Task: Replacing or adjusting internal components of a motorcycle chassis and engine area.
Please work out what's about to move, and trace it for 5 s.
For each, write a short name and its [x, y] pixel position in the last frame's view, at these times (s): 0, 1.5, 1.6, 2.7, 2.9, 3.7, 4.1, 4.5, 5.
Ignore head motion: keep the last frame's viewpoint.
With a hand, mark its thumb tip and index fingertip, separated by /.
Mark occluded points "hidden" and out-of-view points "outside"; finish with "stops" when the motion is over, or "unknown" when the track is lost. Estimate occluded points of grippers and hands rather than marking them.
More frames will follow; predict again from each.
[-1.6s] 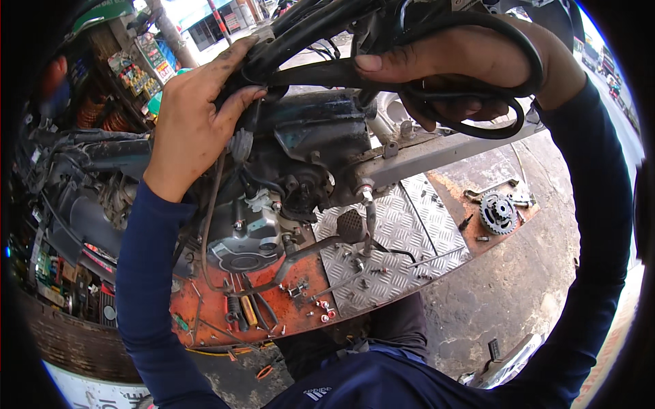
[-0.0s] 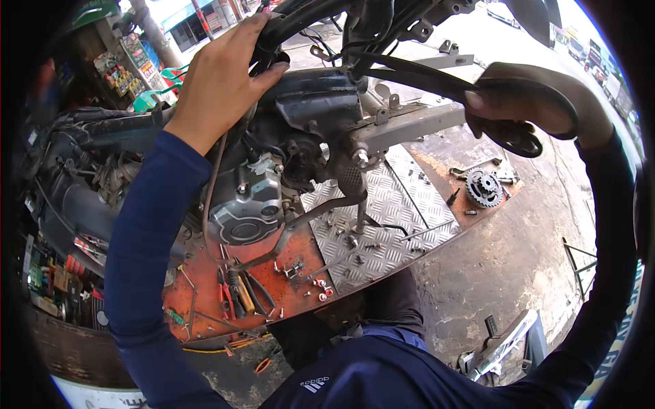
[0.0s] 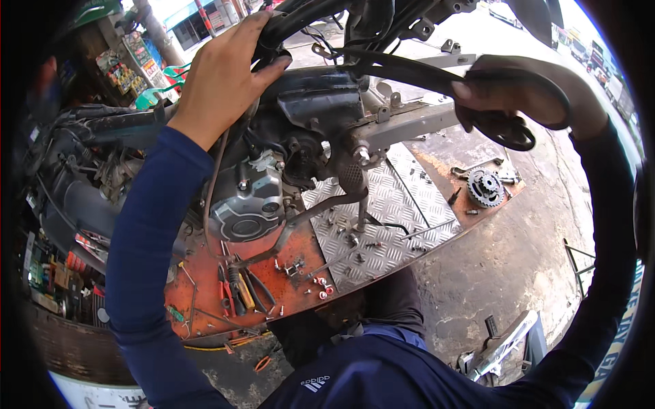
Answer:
large black scissors: [445, 84] [378, 41] [380, 42] [354, 33] [285, 26] [376, 12] [373, 64] [470, 135] [440, 254]
left hand: [275, 56]/[268, 16] [264, 65]/[266, 18] [267, 67]/[268, 20] [277, 75]/[282, 27] [277, 73]/[284, 35] [288, 72]/[288, 20] [302, 61]/[309, 9] [276, 45]/[278, 28] [242, 88]/[255, 51]
right hand: [446, 83]/[478, 115] [347, 38]/[423, 39] [345, 42]/[424, 42] [325, 40]/outside [307, 5]/outside [340, 43]/[412, 30] [362, 46]/[378, 58] [490, 176]/[526, 148] [433, 272]/[441, 263]

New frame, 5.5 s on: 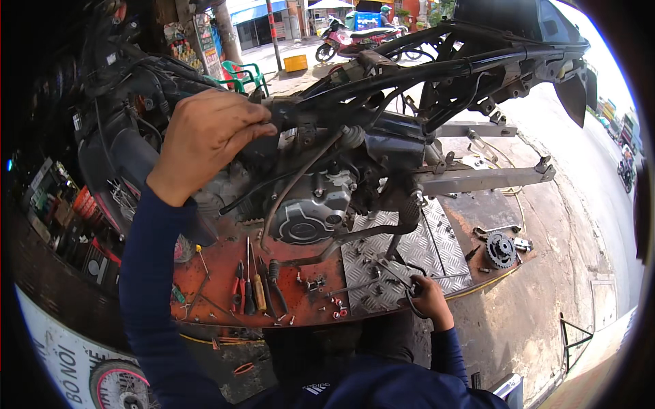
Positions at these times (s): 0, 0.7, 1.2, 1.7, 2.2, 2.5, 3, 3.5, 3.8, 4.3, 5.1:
large black scissors: [407, 286] [408, 279] [406, 280] [421, 248] stops
left hand: [258, 139]/[255, 128] [226, 287]/[220, 275] [278, 236]/[266, 182] [245, 218]/[247, 204] [249, 246]/[246, 242] [286, 254]/[276, 250] [279, 223]/[272, 212] [437, 109]/[429, 81] [463, 113]/[455, 90] [441, 113]/[443, 120] [452, 107]/[453, 84]
right hand: [402, 300]/[414, 278] [406, 291]/[413, 278] [403, 291]/[405, 284] [407, 352]/[419, 336] [485, 150]/[478, 150] [476, 153]/[466, 157] [465, 168]/[455, 160] [466, 160]/[458, 148] [462, 152]/[457, 142] [459, 138]/[446, 133] [468, 105]/[462, 111]

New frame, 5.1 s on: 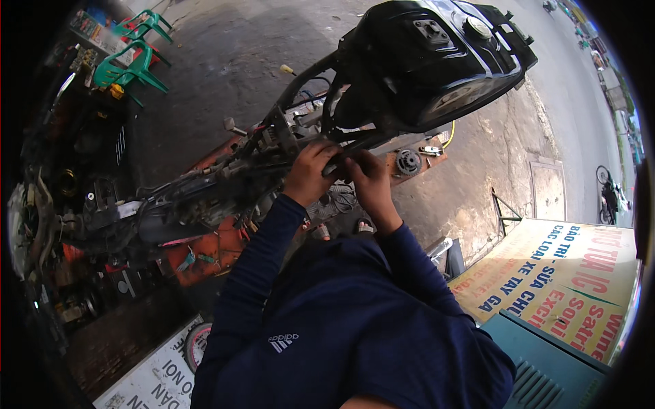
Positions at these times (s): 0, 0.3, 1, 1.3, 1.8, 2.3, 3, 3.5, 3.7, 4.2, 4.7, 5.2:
black cable tie: hidden [351, 163] [345, 167] [346, 166] [344, 166] [348, 168] [345, 168] [344, 169] [344, 169] [347, 170] [342, 161] [359, 176]
left hand: [340, 167]/[341, 149] [344, 155]/[342, 148] [342, 163]/[341, 155] [341, 164]/[341, 157] [340, 163]/[340, 157] [342, 164]/[340, 158] [340, 166]/[340, 159] [339, 167]/[339, 160] [338, 167]/[340, 158] [331, 166]/[344, 157] [332, 148]/[335, 139] [316, 155]/[319, 147]
right hand: [350, 164]/[347, 162] [362, 167]/[363, 161] [351, 167]/[352, 168] [350, 168]/[352, 168] [348, 168]/[351, 168] [352, 170]/[355, 168] [350, 169]/[352, 168] [349, 170]/[353, 169] [350, 171]/[354, 170] [349, 174]/[351, 170] [349, 176]/[349, 168] [365, 186]/[363, 187]

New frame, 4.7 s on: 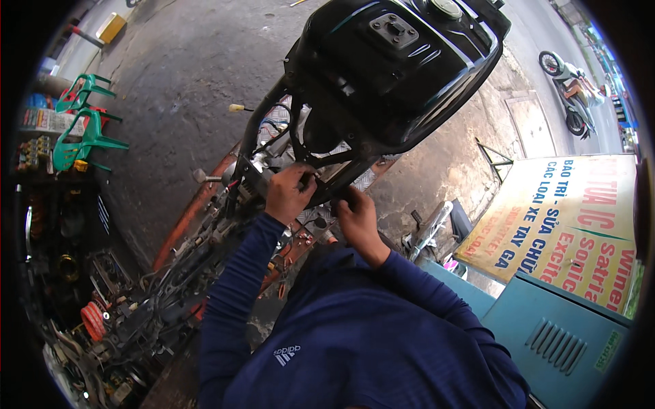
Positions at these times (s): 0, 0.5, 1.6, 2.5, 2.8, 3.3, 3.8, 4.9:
black cable tie: [327, 189] [350, 202] hidden hidden hidden hidden hidden hidden
left hand: [313, 179]/[312, 170] [300, 198]/[300, 188] [258, 297]/[263, 297] [258, 279]/[259, 282] [247, 300]/[247, 298] [250, 318]/[246, 313] [309, 324]/[307, 327] [303, 233]/[288, 220]
right hand: [339, 202]/[336, 192] [359, 211]/[357, 211] [320, 266]/[318, 266] [368, 240]/[371, 241] [366, 234]/[368, 234] [358, 223]/[361, 224] [380, 206]/[382, 209] [344, 190]/[346, 181]

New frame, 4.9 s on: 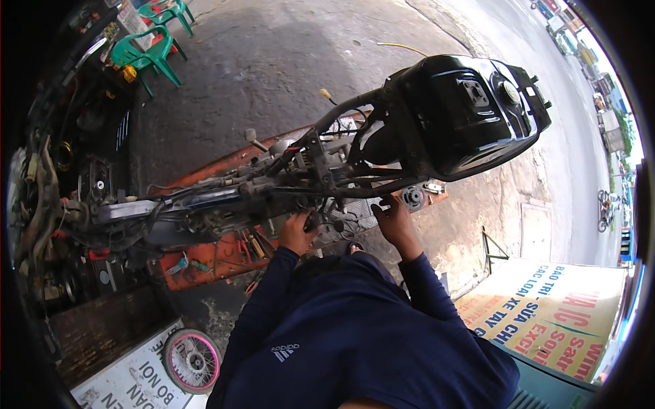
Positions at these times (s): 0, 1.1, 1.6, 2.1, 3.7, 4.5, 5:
fuel valve with hose: [315, 215] [355, 152] [388, 130] [403, 152] [275, 185] stops
dark T-handle socket wrench: hidden hidden hidden hidden hidden [447, 254] [440, 112]
left hand: [320, 227]/[313, 210] [316, 212]/[311, 205] [315, 210]/[311, 201] [359, 133]/[381, 135] [296, 288]/[296, 296] [396, 251]/[398, 240] [420, 162]/[419, 157]
right hand: [378, 202]/[381, 196] [363, 138]/[372, 137] [427, 141]/[427, 142] [448, 190]/[445, 183] [359, 217]/[360, 217] [491, 239]/[470, 250] [495, 92]/[495, 85]

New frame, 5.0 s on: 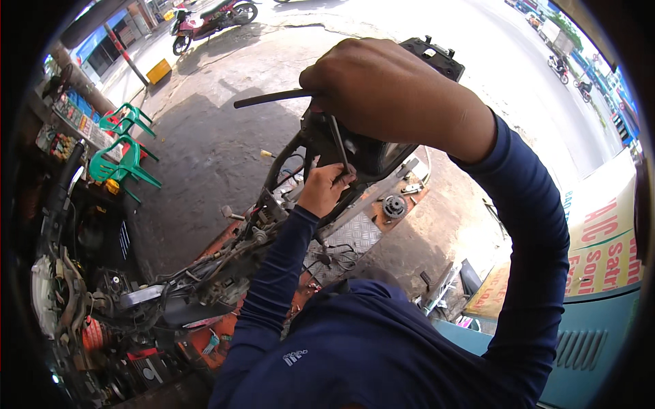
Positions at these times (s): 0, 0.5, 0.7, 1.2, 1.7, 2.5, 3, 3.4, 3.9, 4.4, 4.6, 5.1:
dark T-handle socket wrench: [334, 128] [219, 180] [322, 150] [335, 325] [278, 349] [254, 331] [232, 323] hidden hidden hidden hidden hidden
steel T-handle socket wrench: hidden hidden hidden hidden [267, 320] [329, 316] [313, 297] [284, 120] [266, 151] [275, 144] [280, 168] [286, 156]
left hand: [353, 175]/[351, 172] [352, 186]/[348, 177] [355, 184]/[347, 175] [350, 331]/[357, 334] [303, 350]/[313, 350] [271, 344]/[272, 347] [325, 306]/[327, 295] [326, 125]/[310, 107] [290, 149]/[282, 140] [302, 148]/[294, 134] [313, 155]/[308, 140] [314, 153]/[304, 148]
right hand: [324, 93]/[326, 86] [300, 167]/[283, 162] [305, 130]/[294, 114] [322, 312]/[317, 313] [292, 319]/[286, 312] [352, 307]/[356, 302] [369, 285]/[368, 282] [358, 176]/[355, 166] [332, 170]/[327, 163] [333, 175]/[328, 164] [339, 179]/[332, 169] [340, 177]/[329, 171]

